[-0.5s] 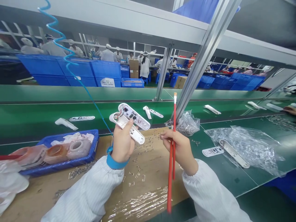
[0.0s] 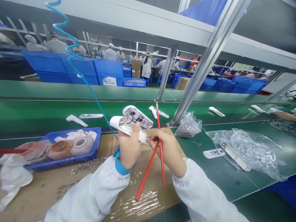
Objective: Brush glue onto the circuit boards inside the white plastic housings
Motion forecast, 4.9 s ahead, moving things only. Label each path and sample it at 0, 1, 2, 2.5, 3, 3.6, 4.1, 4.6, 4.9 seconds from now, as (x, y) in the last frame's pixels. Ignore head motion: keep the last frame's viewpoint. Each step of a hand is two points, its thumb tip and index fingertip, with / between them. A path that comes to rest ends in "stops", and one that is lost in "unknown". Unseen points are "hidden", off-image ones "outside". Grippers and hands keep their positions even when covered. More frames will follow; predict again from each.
pair of red-handled brushes: (158, 147) (243, 146) (233, 158) (233, 164) (207, 165) (181, 167) (224, 163) (242, 149) (253, 146)
white plastic housing with circuit board: (132, 123) (148, 126) (148, 127) (148, 129) (143, 130) (144, 132) (144, 131) (124, 110) (158, 116)
white plastic housing with circuit board: (83, 118) (83, 118) (83, 118) (83, 118) (83, 118) (83, 118) (83, 118) (83, 118) (151, 114)
left hand: (138, 122)/(132, 117) (150, 126)/(146, 122) (150, 127)/(144, 123) (149, 128)/(145, 125) (148, 121)/(145, 119) (150, 124)/(146, 120) (147, 122)/(145, 119) (119, 104)/(115, 103) (143, 111)/(141, 110)
right hand: (151, 140)/(151, 142) (273, 160)/(235, 140) (247, 159)/(223, 150) (227, 162)/(218, 159) unknown

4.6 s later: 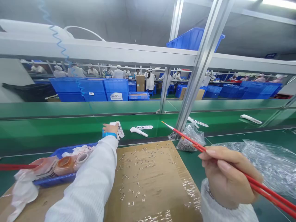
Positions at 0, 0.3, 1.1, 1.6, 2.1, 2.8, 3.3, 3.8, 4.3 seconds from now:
pair of red-handled brushes: (229, 168) (241, 164) (235, 161) (216, 191) (185, 189) (216, 180) (216, 166) (155, 170) (159, 161)
white plastic housing with circuit board: (118, 129) (149, 133) stops
white plastic housing with circuit board: (141, 130) (145, 130) (137, 130) (140, 144) (137, 143) (143, 145) (124, 135) (110, 134) (117, 135)
left hand: (121, 120)/(118, 118) (145, 124)/(143, 124) (140, 127)/(137, 124) (145, 139)/(138, 132) (144, 141)/(138, 132) (148, 141)/(143, 135) (128, 128)/(123, 125) (115, 125)/(113, 122) (122, 128)/(120, 123)
right hand: (222, 165)/(217, 155) (225, 154)/(218, 146) (222, 154)/(222, 151) (233, 206)/(220, 199) (192, 193)/(189, 214) (207, 177)/(204, 184) (196, 143)/(188, 138) (151, 165)/(147, 169) (152, 157)/(150, 159)

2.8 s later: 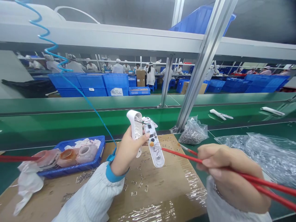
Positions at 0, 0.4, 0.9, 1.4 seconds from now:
pair of red-handled brushes: (224, 170) (224, 155) (157, 162) (161, 153)
white plastic housing with circuit board: (145, 136) (120, 130) (84, 132) (84, 133)
left hand: (150, 133)/(145, 127) (129, 119)/(124, 116) (115, 116)/(113, 113) (123, 119)/(120, 115)
right hand: (214, 166)/(212, 173) (201, 133)/(193, 127) (153, 157)/(149, 160) (154, 149)/(152, 151)

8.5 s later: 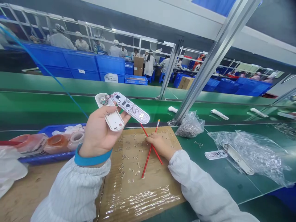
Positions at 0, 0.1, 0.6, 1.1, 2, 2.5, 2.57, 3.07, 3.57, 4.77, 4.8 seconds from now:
pair of red-handled brushes: (152, 146) (156, 143) (169, 151) (164, 148) (243, 143) (242, 152) (243, 152) (246, 157) (242, 158) (182, 161) (182, 162)
white plastic housing with circuit board: (120, 109) (121, 110) (131, 122) (131, 126) (153, 125) (159, 127) (157, 127) (149, 122) (152, 123) (144, 125) (144, 125)
left hand: (118, 108)/(115, 99) (121, 109)/(117, 98) (143, 124)/(131, 114) (145, 129)/(139, 123) (155, 127)/(149, 118) (157, 132)/(154, 124) (157, 130)/(152, 122) (151, 124)/(144, 117) (155, 126)/(147, 119) (148, 118)/(142, 114) (148, 118)/(142, 114)
right hand: (149, 140)/(146, 144) (153, 136)/(150, 139) (157, 140)/(156, 141) (153, 140)/(152, 142) (265, 143)/(235, 135) (239, 145)/(220, 141) (241, 144)/(222, 140) (238, 154)/(232, 147) (233, 152)/(218, 150) (186, 173)/(189, 188) (185, 173)/(190, 189)

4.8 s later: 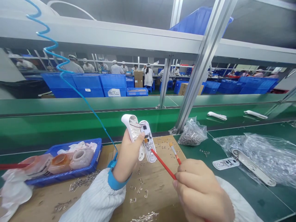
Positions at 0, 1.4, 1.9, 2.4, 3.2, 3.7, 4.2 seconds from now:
pair of red-handled brushes: (178, 176) hidden hidden hidden (199, 184) hidden hidden
white plastic housing with circuit board: (141, 138) (143, 125) (158, 123) stops
white plastic housing with circuit board: (243, 166) (243, 166) (250, 162) (245, 156) (126, 133) (127, 136) (125, 134)
left hand: (144, 131)/(139, 127) (151, 114)/(148, 112) (248, 161)/(243, 156) (256, 151)/(249, 150) (121, 123)/(125, 112) (120, 124)/(127, 116) (120, 122)/(124, 115)

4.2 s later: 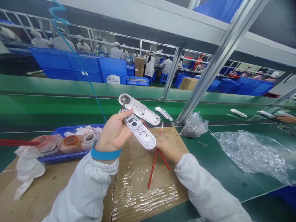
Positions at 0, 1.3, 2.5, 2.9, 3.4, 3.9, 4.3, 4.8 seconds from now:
pair of red-handled brushes: hidden (167, 140) (199, 148) (194, 143) (179, 147) (197, 143) (237, 135) (245, 145)
white plastic housing with circuit board: (139, 120) (148, 125) (155, 120) (153, 121) (148, 121) (150, 123) (153, 126) (167, 141)
left hand: (134, 109)/(137, 102) (149, 117)/(143, 112) (120, 122)/(147, 110) (147, 126)/(149, 111) (151, 119)/(140, 106) (153, 118)/(144, 112) (158, 120)/(150, 115) (173, 141)/(163, 130)

